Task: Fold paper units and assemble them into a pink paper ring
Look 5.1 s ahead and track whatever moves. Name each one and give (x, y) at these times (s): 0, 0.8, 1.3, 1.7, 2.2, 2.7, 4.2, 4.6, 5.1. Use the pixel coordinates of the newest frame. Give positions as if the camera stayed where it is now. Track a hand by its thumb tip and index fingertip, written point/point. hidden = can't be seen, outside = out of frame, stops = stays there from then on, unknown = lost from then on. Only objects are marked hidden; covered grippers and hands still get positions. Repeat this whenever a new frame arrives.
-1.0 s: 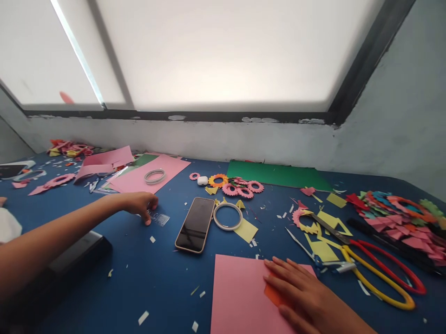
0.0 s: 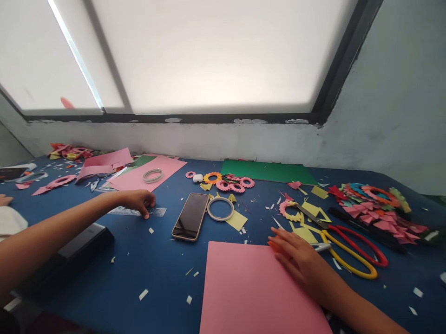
clear plastic ruler: (137, 212) (205, 225) (233, 259) (242, 255) (241, 253) (243, 256) stops
small orange paper square: (276, 247) (284, 240) stops
left hand: (147, 218)/(150, 208) (210, 216)/(199, 208) (227, 297)/(233, 274) (241, 302)/(242, 265) (238, 290)/(246, 267) (237, 285)/(248, 269) (238, 285)/(248, 270) (237, 283)/(248, 270) (236, 280)/(248, 270)
right hand: (277, 254)/(267, 241) (235, 275)/(229, 230) (261, 271)/(245, 257) (269, 264)/(253, 251) (269, 266)/(255, 249) (272, 267)/(256, 250) stops

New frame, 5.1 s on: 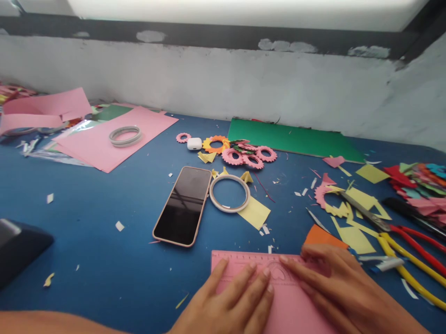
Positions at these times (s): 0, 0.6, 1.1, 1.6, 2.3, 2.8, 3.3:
clear plastic ruler: (265, 270) (275, 266) stops
blue and silver drawing compass: (355, 256) (355, 256) (365, 227) (328, 241) (304, 237) (302, 238) hidden
left hand: (255, 318)/(270, 292) outside/(275, 283) (277, 333)/(277, 283) (264, 302)/(274, 286) stops
right hand: (312, 290)/(287, 263) (409, 256)/(378, 237) (402, 246)/(364, 223) (331, 246)/(322, 240) (309, 243)/(305, 242) (309, 242)/(304, 241) unknown

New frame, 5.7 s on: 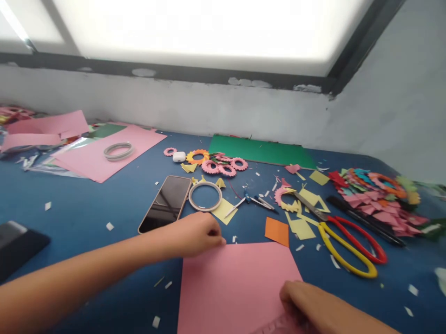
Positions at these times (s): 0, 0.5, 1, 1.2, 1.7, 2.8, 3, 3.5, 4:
clear plastic ruler: hidden outside outside outside (251, 266) (338, 209) (283, 273) (280, 289) (282, 284)
folded pink paper sheet: (238, 292) (246, 309) (244, 308) (245, 311) (251, 320) (277, 244) (280, 253) (274, 253) (272, 251)
left hand: (225, 244)/(215, 253) (217, 255)/(214, 260) (216, 248)/(215, 252) (217, 260)/(213, 263) (216, 260)/(211, 266) (234, 253)/(231, 223) (257, 299)/(252, 253) (241, 325)/(241, 255) (261, 319)/(272, 308)

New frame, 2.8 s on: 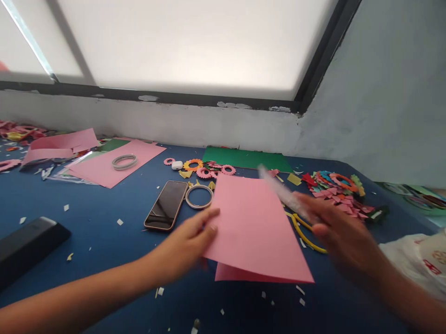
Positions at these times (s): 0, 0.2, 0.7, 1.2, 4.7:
clear plastic ruler: (282, 192) (257, 246) (258, 263) (259, 259) (262, 254)
folded pink paper sheet: (252, 225) (257, 234) (254, 237) stops
left hand: (217, 226)/(218, 212) (235, 262)/(235, 235) (226, 288)/(228, 240) (241, 282)/(251, 276) (241, 270)/(250, 265)
right hand: (312, 222)/(292, 196) (287, 257)/(271, 233) (285, 272)/(268, 253) (278, 265)/(262, 250) (280, 256)/(268, 244)

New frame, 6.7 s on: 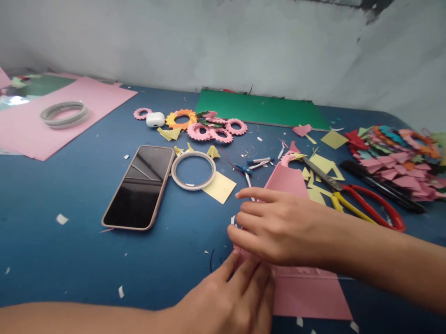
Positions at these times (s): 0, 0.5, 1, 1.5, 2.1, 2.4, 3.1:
folded pink paper sheet: (296, 255) (285, 237) (282, 238) (283, 236) stops
right hand: (242, 228)/(247, 239) (244, 238)/(245, 238) (244, 236)/(247, 243) (255, 236)/(258, 248) (266, 240)/(264, 250) (273, 238)/(270, 249) (270, 239)/(267, 249)

